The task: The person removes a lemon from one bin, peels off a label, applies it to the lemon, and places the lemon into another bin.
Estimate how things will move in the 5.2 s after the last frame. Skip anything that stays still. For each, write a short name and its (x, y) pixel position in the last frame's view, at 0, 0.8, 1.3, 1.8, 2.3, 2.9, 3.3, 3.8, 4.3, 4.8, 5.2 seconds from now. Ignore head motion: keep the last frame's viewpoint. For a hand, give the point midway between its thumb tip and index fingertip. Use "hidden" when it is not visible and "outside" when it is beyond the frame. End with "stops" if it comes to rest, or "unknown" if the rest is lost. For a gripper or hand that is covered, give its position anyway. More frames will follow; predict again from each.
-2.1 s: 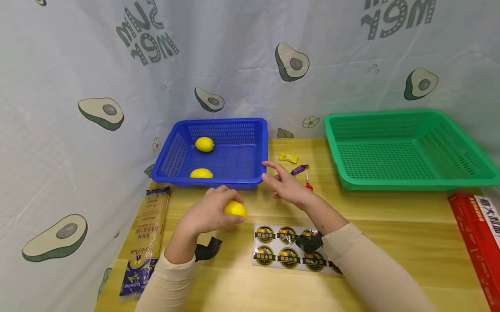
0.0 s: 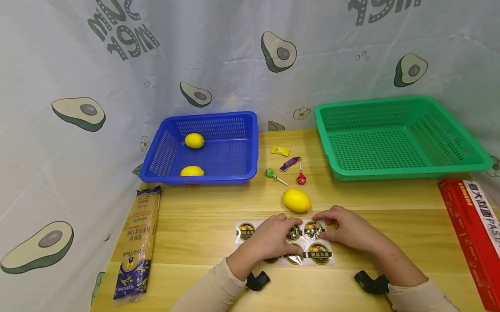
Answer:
yellow lemon: (297, 201) (297, 201) (297, 201) (297, 201) (297, 201) (297, 201) (297, 201) (297, 201) (299, 193) (299, 193) (295, 188)
round black and gold sticker: (314, 230) (313, 232) (312, 223) (306, 220) (304, 210) (298, 193) (298, 193) (298, 193) (298, 194) (298, 193) (296, 187)
left hand: (313, 238) (313, 238) (313, 237) (309, 224) (309, 221) (309, 206) (308, 206) (308, 206) (308, 206) (307, 205) (300, 189)
right hand: (325, 230) (326, 230) (328, 219) (323, 217) (324, 207) (310, 183) (311, 185) (311, 185) (311, 185) (310, 185) (309, 176)

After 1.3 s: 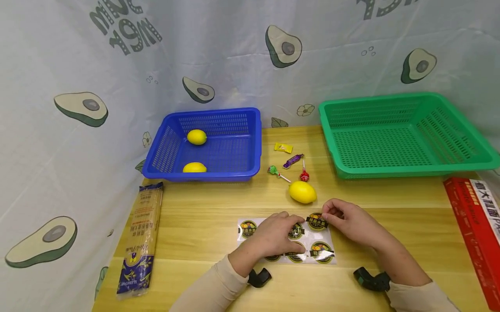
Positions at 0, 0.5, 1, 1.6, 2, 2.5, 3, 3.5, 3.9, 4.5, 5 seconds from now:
round black and gold sticker: (316, 222) (310, 218) (308, 209) (302, 191) (303, 191) (302, 191) (302, 192) (302, 191) (300, 185) (309, 189) (302, 192)
left hand: (316, 235) (312, 223) (312, 219) (312, 204) (312, 204) (311, 204) (311, 204) (310, 203) (304, 186) stops
right hand: (332, 217) (327, 215) (327, 206) (314, 181) (314, 183) (314, 183) (314, 183) (314, 183) (313, 174) (302, 182) (305, 178)

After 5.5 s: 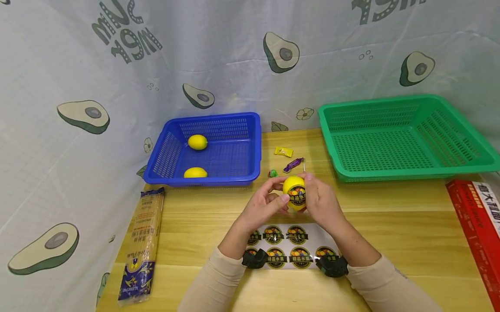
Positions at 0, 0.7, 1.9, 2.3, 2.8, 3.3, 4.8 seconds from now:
yellow lemon: (295, 192) (284, 201) (292, 193) (293, 193) (293, 194) (291, 196) (359, 151)
round black and gold sticker: (297, 196) (290, 210) (295, 192) (293, 193) (293, 193) (291, 196) (360, 151)
left hand: (300, 187) (300, 194) (304, 193) (304, 195) (305, 194) (307, 196) (372, 151)
right hand: (309, 177) (301, 184) (297, 186) (300, 185) (315, 178) (373, 181) (404, 167)

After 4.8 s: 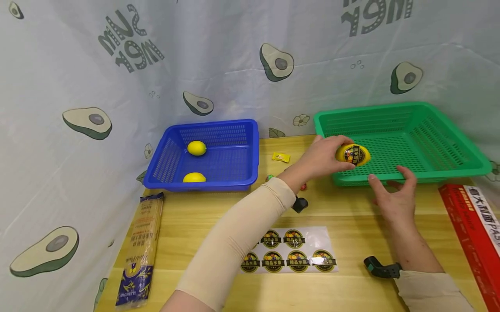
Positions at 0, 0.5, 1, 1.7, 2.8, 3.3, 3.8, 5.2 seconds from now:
yellow lemon: (353, 155) (354, 160) (351, 165) (371, 170) stops
yellow lemon: (195, 179) (195, 179) (195, 179) (195, 179) (195, 179) (195, 179) (195, 176) (228, 215)
round black and gold sticker: (354, 155) (355, 160) (357, 166) (375, 170) stops
left hand: (366, 156) (366, 161) (369, 160) (331, 191) (204, 164) (206, 175) (207, 175) (241, 213)
right hand: (397, 170) (397, 170) (397, 171) (396, 172) (253, 169) (253, 172) (253, 172) (262, 171)

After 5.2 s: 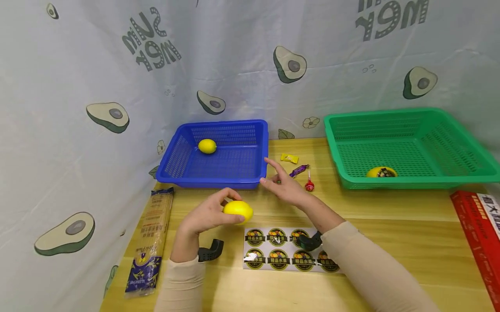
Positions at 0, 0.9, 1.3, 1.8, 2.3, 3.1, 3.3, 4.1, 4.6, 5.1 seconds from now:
yellow lemon: (238, 211) (292, 207) (289, 211) stops
left hand: (251, 210) (306, 208) (303, 208) (297, 249) (300, 252) (299, 249) (299, 249) (298, 250) (298, 250) (301, 242)
right hand: (272, 170) (320, 228) (315, 236) (312, 238) (310, 239) (307, 240) (307, 241) (309, 243) (312, 242) (316, 237)

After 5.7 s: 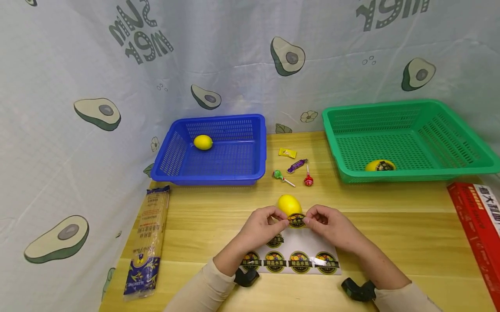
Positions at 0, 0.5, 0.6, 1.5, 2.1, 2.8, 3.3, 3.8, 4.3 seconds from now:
yellow lemon: (290, 207) (290, 207) (290, 207) (290, 207) (290, 210) (292, 200) (292, 202) (291, 203) (278, 211)
round black and gold sticker: (297, 220) (288, 198) (288, 198) (288, 202) (287, 204) (293, 201) (292, 205) (292, 203) (281, 216)
left hand: (298, 225) (291, 203) (290, 203) (291, 206) (288, 205) (296, 199) (295, 201) (294, 201) (294, 208)
right hand: (315, 223) (304, 196) (303, 196) (304, 201) (302, 202) (298, 191) (295, 194) (303, 189) (290, 189)

